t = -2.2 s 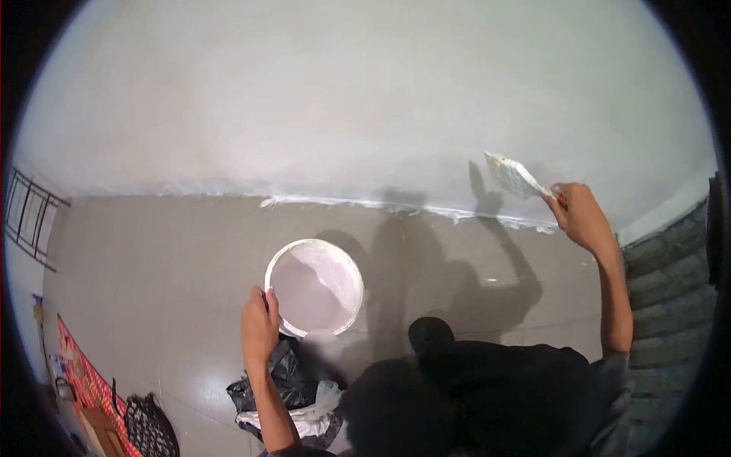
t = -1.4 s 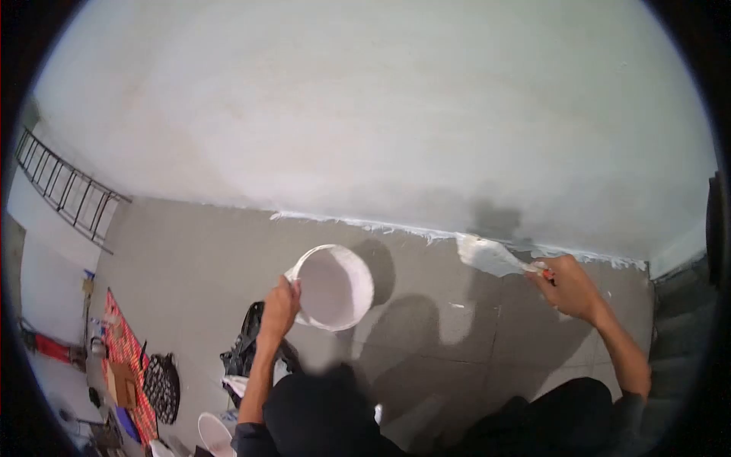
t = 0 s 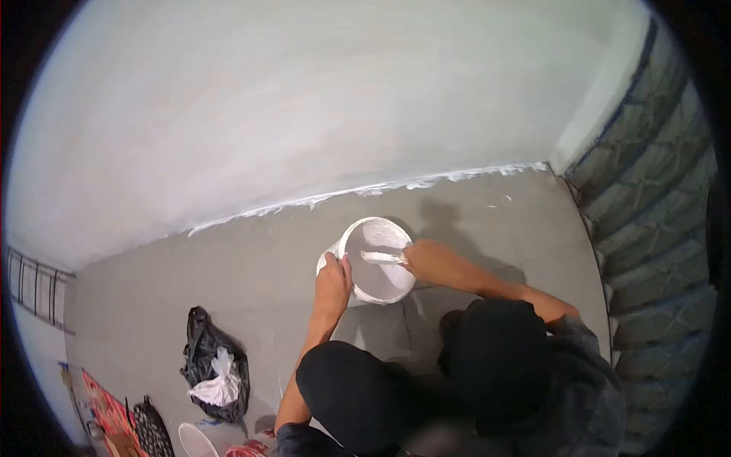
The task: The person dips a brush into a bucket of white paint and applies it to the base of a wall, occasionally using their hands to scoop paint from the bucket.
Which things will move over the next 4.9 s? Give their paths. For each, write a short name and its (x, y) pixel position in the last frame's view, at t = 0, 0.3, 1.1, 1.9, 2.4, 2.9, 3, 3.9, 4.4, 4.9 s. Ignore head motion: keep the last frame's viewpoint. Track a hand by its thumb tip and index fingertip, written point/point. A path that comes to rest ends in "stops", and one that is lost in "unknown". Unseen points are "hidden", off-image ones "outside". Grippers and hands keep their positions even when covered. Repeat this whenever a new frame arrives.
white paint bucket: (371, 260) (407, 257) (486, 234) (491, 238) (486, 232) (471, 224) (475, 220) (496, 235) stops
paint brush: (386, 258) (405, 244) (489, 220) (485, 235) (475, 238) (518, 224) (526, 222) (541, 178) (552, 165) (545, 169)
left hand: (347, 257)/(337, 266) (393, 239)/(379, 243) (472, 221)/(461, 222) (485, 225)/(473, 220) (473, 214)/(463, 212) (463, 191)/(450, 193) (464, 189)/(450, 192) (483, 226)/(475, 238) stops
right hand: (405, 265)/(415, 263) (422, 247)/(423, 244) (503, 227)/(501, 227) (495, 240)/(493, 242) (481, 248)/(481, 249) (535, 230)/(533, 239) (545, 235)/(540, 242) (543, 182)/(543, 186) (557, 171)/(554, 177) (549, 181)/(543, 185)

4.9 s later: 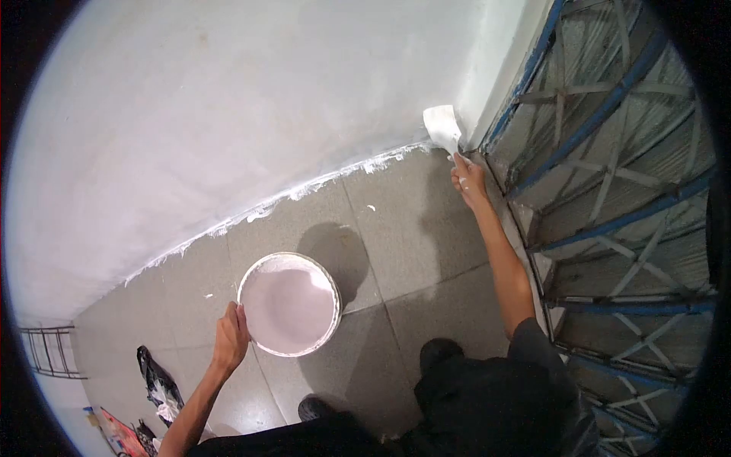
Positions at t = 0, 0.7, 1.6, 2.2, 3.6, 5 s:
paint brush: (447, 135) (444, 154) (446, 139) (446, 153) (454, 146) (441, 141)

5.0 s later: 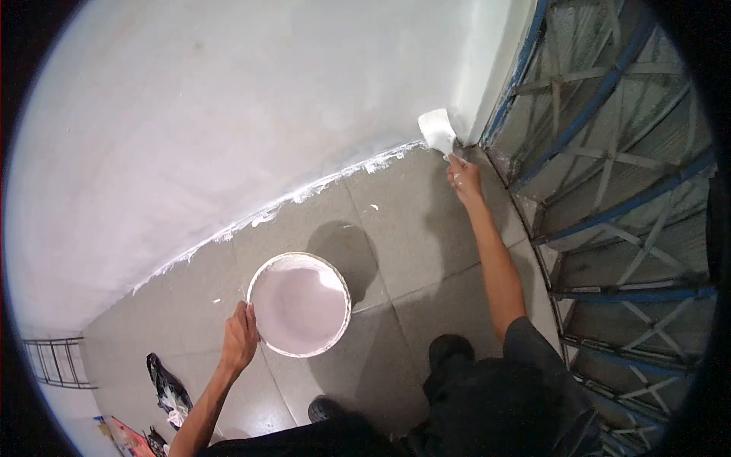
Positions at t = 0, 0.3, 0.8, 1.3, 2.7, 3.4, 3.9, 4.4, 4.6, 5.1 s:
white paint bucket: (299, 304) (298, 304) (300, 305) (301, 304) (283, 314) (317, 325) (327, 332) (333, 354) stops
paint brush: (441, 137) (446, 148) (443, 138) (390, 241) (280, 297) (321, 308) (328, 318) (349, 342) stops
left hand: (250, 305)/(251, 318) (250, 306)/(250, 318) (251, 306)/(252, 318) (253, 298)/(251, 307) (258, 328)/(255, 328) (280, 331)/(275, 329) (292, 339)/(286, 334) (300, 349)/(291, 341) (298, 348)/(289, 338) (304, 351)/(293, 342)
right hand: (450, 155)/(446, 162) (453, 162)/(448, 169) (450, 146)/(446, 155) (426, 268)/(428, 285) (300, 301)/(302, 298) (347, 313)/(349, 309) (346, 327)/(350, 325) (356, 339)/(360, 336) (358, 344)/(362, 341) (371, 350)/(374, 347)

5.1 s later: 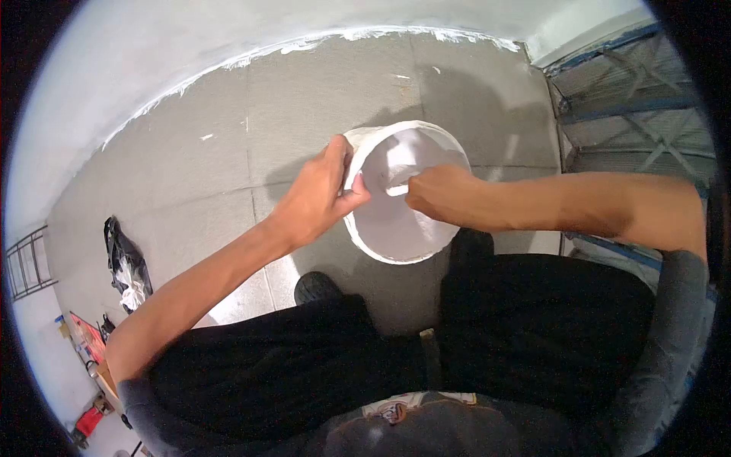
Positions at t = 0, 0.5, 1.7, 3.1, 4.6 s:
white paint bucket: (407, 192) (408, 195) (390, 177) (393, 170) (441, 155)
paint brush: (399, 186) (392, 188) (428, 162) (504, 163) (522, 35)
left hand: (363, 179)/(348, 164) (360, 187)/(344, 169) (333, 155)/(320, 149) (332, 134)/(320, 135) (382, 130)/(378, 128)
right hand: (428, 205)/(432, 203) (412, 195)/(406, 193) (478, 155)/(493, 163) (553, 183)/(536, 179) (532, 59)/(525, 72)

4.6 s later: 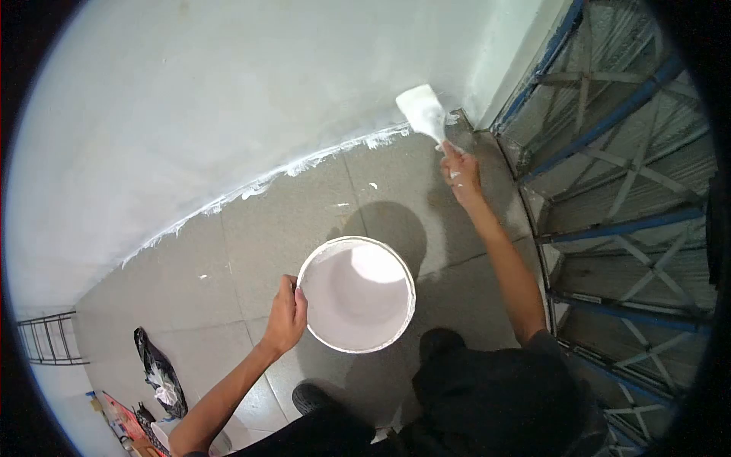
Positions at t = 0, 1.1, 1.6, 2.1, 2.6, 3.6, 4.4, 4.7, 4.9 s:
paint brush: (428, 121) (423, 120) (430, 136) (463, 109) (455, 118) (464, 106) (422, 111) (417, 149) (402, 141)
left hand: (300, 291)/(299, 288) (301, 289)/(300, 288) (299, 287)/(301, 287) (298, 286)/(300, 286) (296, 280)/(301, 289) stops
right hand: (446, 144)/(443, 161) (434, 131)/(431, 143) (439, 146)/(435, 155) (478, 130)/(472, 138) (465, 126)/(461, 135) (478, 121)/(475, 130) (439, 124)/(436, 138) (429, 159)/(428, 172) (409, 152)/(408, 165)

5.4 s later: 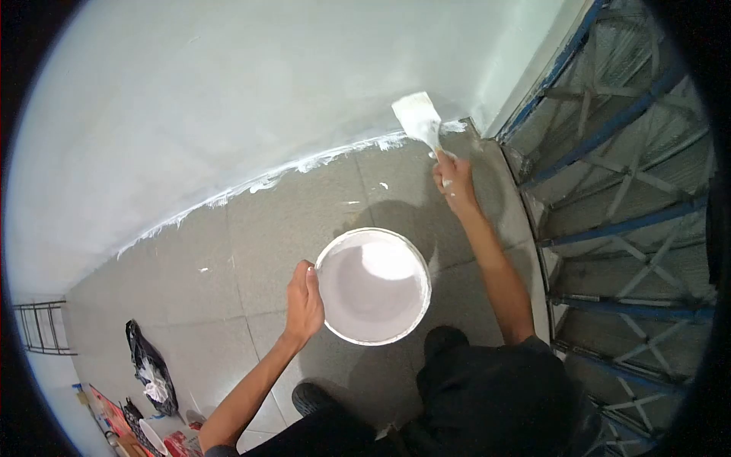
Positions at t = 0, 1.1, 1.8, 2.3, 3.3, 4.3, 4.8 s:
white paint bucket: (372, 286) (373, 286) (374, 286) (373, 286) (362, 286) (361, 287) (312, 294)
paint brush: (424, 126) (427, 146) (441, 136) (406, 128) (406, 127) (404, 123) (367, 269)
left hand: (308, 268)/(314, 281) (307, 268)/(314, 280) (309, 267)/(314, 280) (311, 269)/(312, 281) (304, 270)/(302, 279) (304, 270)/(302, 279) (258, 284)/(254, 289)
right hand: (437, 153)/(436, 167) (434, 156)/(432, 166) (449, 151)/(446, 159) (416, 138)/(414, 151) (420, 149)/(417, 164) (417, 139)/(413, 153) (422, 273)/(437, 275)

